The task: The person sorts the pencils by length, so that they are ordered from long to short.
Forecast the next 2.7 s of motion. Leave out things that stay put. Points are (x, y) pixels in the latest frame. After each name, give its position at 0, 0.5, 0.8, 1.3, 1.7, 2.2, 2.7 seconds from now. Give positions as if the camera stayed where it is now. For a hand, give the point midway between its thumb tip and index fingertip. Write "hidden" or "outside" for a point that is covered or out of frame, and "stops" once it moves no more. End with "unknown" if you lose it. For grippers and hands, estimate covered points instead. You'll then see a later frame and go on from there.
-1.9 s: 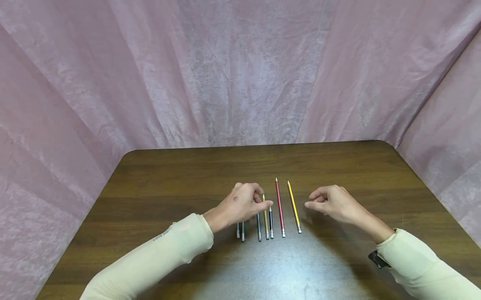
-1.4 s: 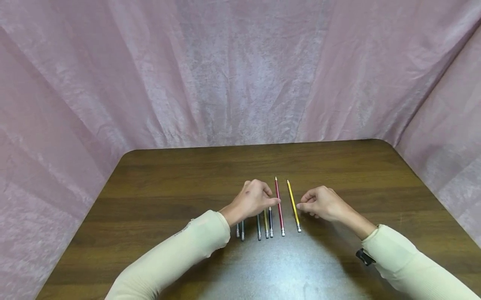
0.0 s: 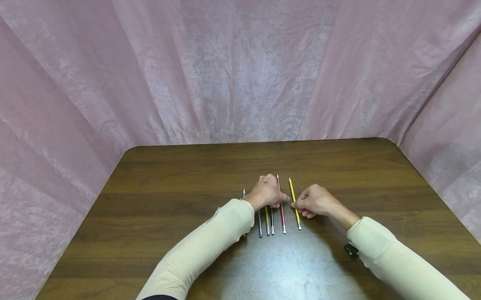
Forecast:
long red pencil: (281, 204) (281, 204) (281, 203) (282, 202) (280, 195) (274, 187) (266, 181)
bright yellow pencil: (295, 203) (294, 202) (293, 202) (295, 201) (295, 195) (293, 187) (288, 182)
left hand: (283, 200) (279, 203) (279, 203) (282, 201) (280, 196) (274, 188) (264, 182)
right hand: (292, 207) (293, 206) (292, 206) (293, 205) (292, 200) (291, 192) (285, 187)

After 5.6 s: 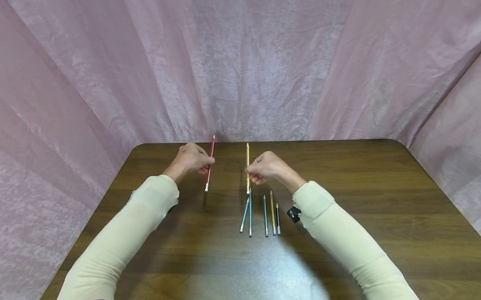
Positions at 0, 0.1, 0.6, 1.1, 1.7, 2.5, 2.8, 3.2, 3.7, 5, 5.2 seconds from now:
long red pencil: (210, 163) (210, 163) (206, 163) (203, 163) (198, 165) (195, 168) (195, 171) (196, 172) stops
bright yellow pencil: (248, 168) (247, 168) (242, 169) (235, 169) (222, 170) (216, 172) (216, 174) (215, 174) (213, 175) (208, 177) (208, 176)
left hand: (211, 163) (210, 163) (207, 163) (201, 163) (198, 164) (194, 166) (193, 170) (195, 171) (195, 172) stops
right hand: (246, 173) (245, 173) (240, 174) (233, 174) (221, 174) (215, 174) (214, 177) (213, 177) (210, 177) (207, 179) (205, 179)

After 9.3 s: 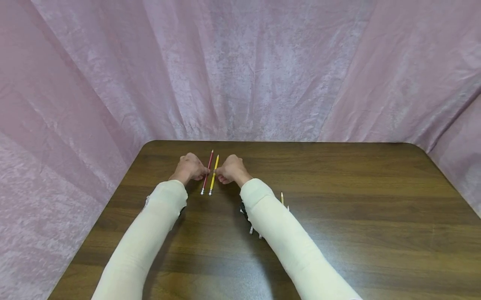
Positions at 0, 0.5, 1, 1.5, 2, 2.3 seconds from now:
left hand: (205, 172) (206, 172) (207, 172) (209, 172) (216, 173) (222, 174)
right hand: (215, 173) (217, 173) (221, 173) (230, 174) (240, 174) (247, 174)

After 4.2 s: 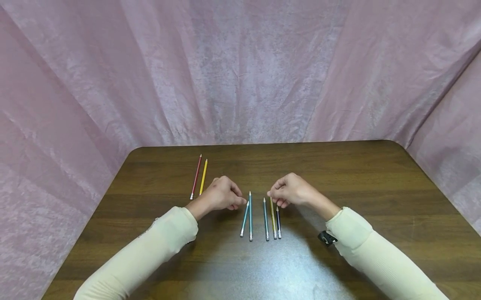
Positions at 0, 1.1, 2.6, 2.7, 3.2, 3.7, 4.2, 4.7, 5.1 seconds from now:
long teal pencil: (250, 216) (250, 216) (252, 213) (252, 210) (251, 202) (248, 197) (244, 194) (238, 191) (230, 185)
pale yellow pencil: (273, 217) (273, 217) (268, 214) (268, 211) (269, 203) (267, 198) (264, 194) stops
left hand: (241, 202) (251, 217) (250, 214) (251, 213) (249, 205) (246, 200) (242, 197) (235, 193) (228, 187)
right hand: (268, 196) (271, 213) (266, 215) (266, 213) (266, 205) (263, 201) (261, 197) stops

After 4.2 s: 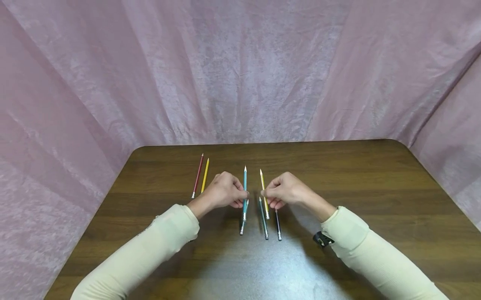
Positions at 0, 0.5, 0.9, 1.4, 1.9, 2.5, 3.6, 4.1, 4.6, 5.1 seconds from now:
long teal pencil: (245, 193) (239, 190) (231, 184) (224, 181) (219, 178) (216, 177) (213, 179) stops
pale yellow pencil: (265, 193) (262, 194) (262, 195) (264, 194) (265, 194) (266, 195) (266, 196) (265, 196) (263, 195) (256, 187)
left hand: (243, 196) (236, 192) (229, 186) (223, 182) (218, 179) (215, 178) (212, 181) stops
right hand: (261, 196) (260, 196) (260, 198) (262, 197) (263, 196) (264, 198) (263, 199) (262, 199) (260, 197) (253, 189)

